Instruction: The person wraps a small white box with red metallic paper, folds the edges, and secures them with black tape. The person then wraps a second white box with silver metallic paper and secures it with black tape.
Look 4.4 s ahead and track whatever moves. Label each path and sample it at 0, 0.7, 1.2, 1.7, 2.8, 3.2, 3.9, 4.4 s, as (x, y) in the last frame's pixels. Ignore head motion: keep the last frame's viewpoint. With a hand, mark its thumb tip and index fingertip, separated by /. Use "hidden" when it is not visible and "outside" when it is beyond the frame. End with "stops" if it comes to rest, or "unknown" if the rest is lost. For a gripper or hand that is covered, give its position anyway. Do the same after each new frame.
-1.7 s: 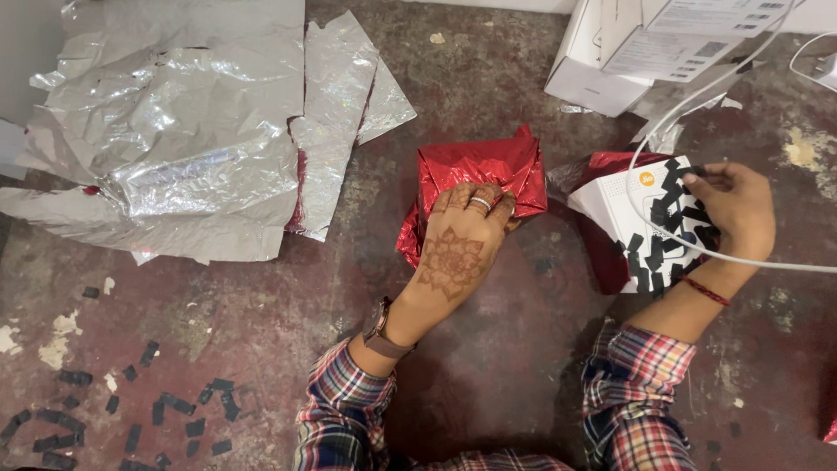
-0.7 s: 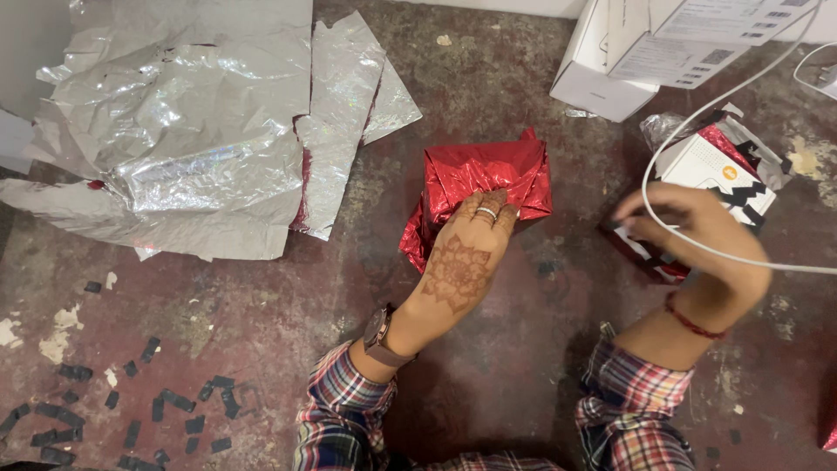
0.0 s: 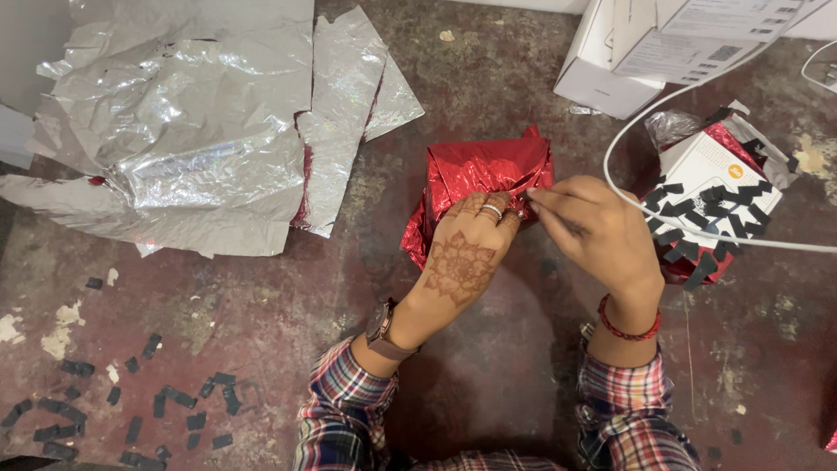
box wrapped in red metallic paper: (488, 186) (488, 186) (487, 184) (488, 184) (489, 195) (489, 197) (477, 162) (482, 166)
left hand: (498, 235)/(510, 215) (500, 233)/(515, 204) (497, 231)/(515, 191) (497, 230)/(516, 191) (394, 153)/(393, 180) (418, 177)/(421, 208) (445, 215)/(394, 117) (442, 238)/(404, 135)
right hand: (541, 207)/(535, 193) (534, 219)/(532, 209) (533, 232)/(533, 211) (534, 216)/(540, 204) (576, 138)/(556, 141) (543, 172)/(523, 168) (581, 180)/(563, 119) (564, 232)/(567, 119)

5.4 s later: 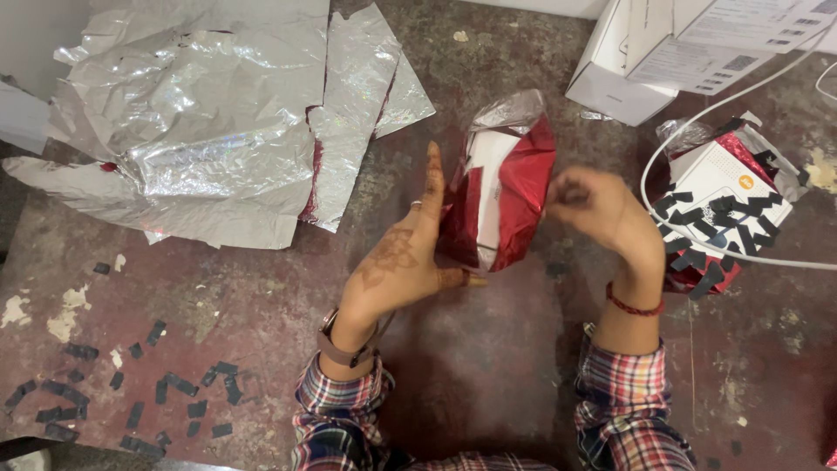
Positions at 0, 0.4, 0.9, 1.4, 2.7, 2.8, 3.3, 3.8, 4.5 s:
box wrapped in red metallic paper: (498, 190) (494, 179) (514, 174) (507, 181) (507, 181) (508, 182) (507, 186) (513, 186) (511, 177)
left hand: (470, 277)/(424, 143) (479, 270)/(418, 135) (509, 307)/(471, 178) (430, 200)/(416, 117) (510, 273)/(464, 161) (520, 270)/(501, 193) (510, 221)/(505, 210) (504, 219)/(501, 210) (503, 214)/(502, 191)
right hand: (547, 211)/(550, 192) (511, 262)/(530, 212) (575, 233)/(555, 188) (554, 237)/(548, 181) (546, 292)/(572, 240) (537, 300)/(566, 252) (521, 294)/(550, 237) (551, 241)/(559, 232) (561, 216)/(568, 206)

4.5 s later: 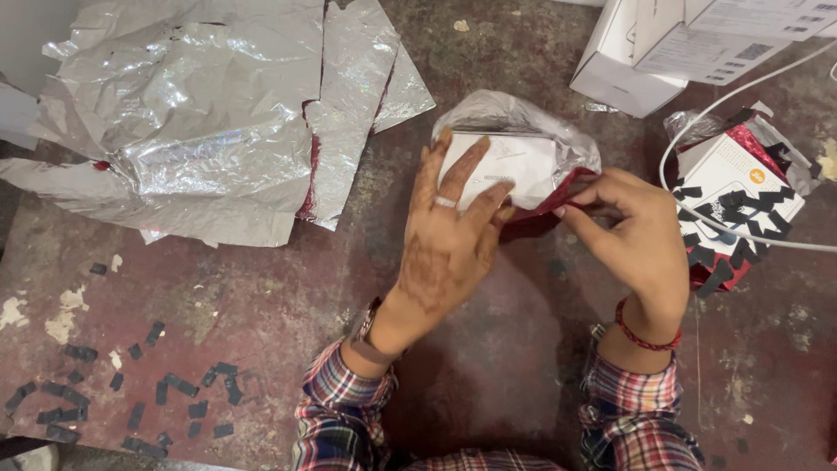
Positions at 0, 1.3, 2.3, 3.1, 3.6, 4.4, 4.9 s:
box wrapped in red metallic paper: (513, 173) (501, 173) (496, 178) (499, 169) stops
left hand: (505, 211)/(504, 187) (497, 264)/(504, 203) (412, 205)/(430, 169) (483, 257)/(491, 190) (492, 250)/(511, 192) (501, 239)/(514, 176) (501, 249)/(519, 184)
right hand: (565, 212)/(572, 202) (564, 225)/(588, 214) (498, 250)/(509, 192) (513, 231)/(505, 174) (567, 192)/(595, 150) (550, 198)/(638, 121) (551, 195)/(565, 186)

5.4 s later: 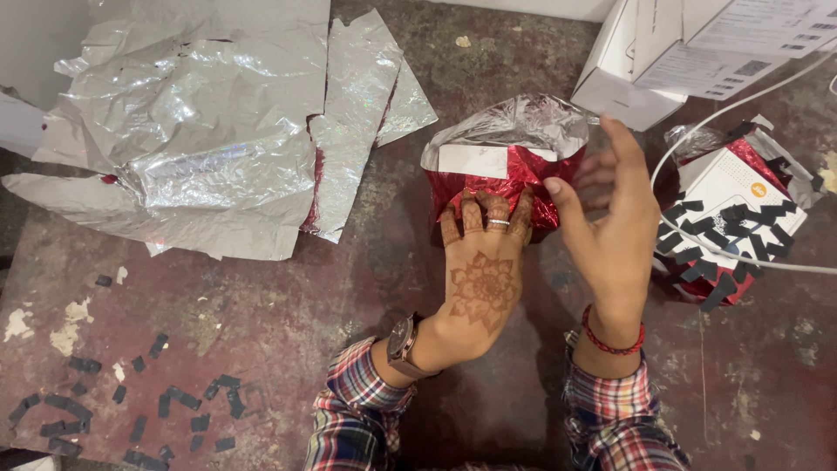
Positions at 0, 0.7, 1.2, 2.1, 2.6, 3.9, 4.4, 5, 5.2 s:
left hand: (506, 254)/(515, 186) (506, 256)/(517, 188) (509, 248)/(503, 193) (502, 263)/(505, 199) (497, 256)/(500, 196) (451, 218)/(439, 197) (474, 221)/(472, 208) (478, 204)/(420, 116) (479, 211)/(442, 124)
right hand: (553, 185)/(605, 132) (540, 210)/(578, 201) (542, 210)/(551, 191) (534, 262)/(520, 198) (525, 267)/(509, 196) (508, 265)/(507, 198) (508, 272)/(508, 198) (508, 193)/(561, 138) (503, 193)/(554, 108)

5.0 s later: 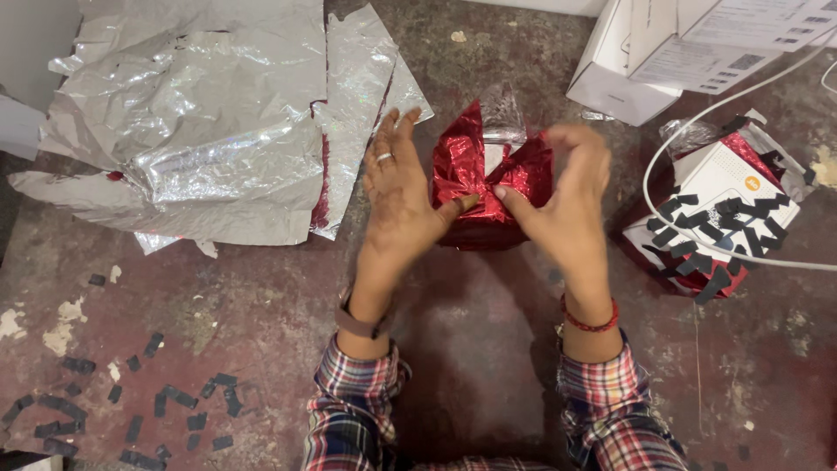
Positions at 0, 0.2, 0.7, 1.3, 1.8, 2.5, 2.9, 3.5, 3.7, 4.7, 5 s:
left hand: (472, 200)/(414, 112) (474, 207)/(436, 120) (474, 206)/(459, 150) (474, 203)/(465, 184) (468, 200)/(477, 168) (477, 219)/(475, 192) (456, 211)/(474, 165) (464, 185)/(471, 159) (462, 173)/(467, 147) (462, 188)/(485, 148) (481, 193)/(491, 166)
right hand: (502, 189)/(555, 134) (498, 189)/(548, 104) (506, 192)/(518, 157) (518, 200)/(516, 173) (519, 204)/(520, 184) (497, 240)/(508, 198) (507, 240)/(507, 198) (511, 208)/(515, 175) (508, 197)/(513, 167) (509, 202)/(512, 177) (508, 205)/(519, 177)

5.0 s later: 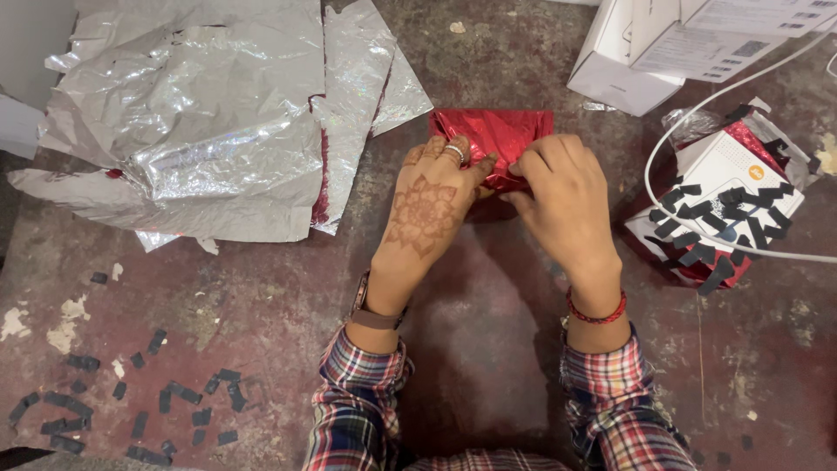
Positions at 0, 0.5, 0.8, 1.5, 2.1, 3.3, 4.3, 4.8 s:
black tape strip: hidden hidden hidden (544, 251) (547, 164) (530, 168) stops
left hand: (480, 184)/(490, 156) (486, 191)/(490, 155) (483, 191)/(489, 155) (485, 185)/(495, 142) (472, 187)/(505, 150) (473, 192)/(511, 142) (473, 194)/(505, 144) (461, 188)/(479, 163)
right hand: (507, 196)/(519, 167) (626, 215)/(662, 206) (642, 226)/(678, 221) (573, 251)/(568, 241) (572, 163)/(571, 158) (551, 198)/(533, 178) (572, 238)/(537, 165) (568, 238)/(544, 172)

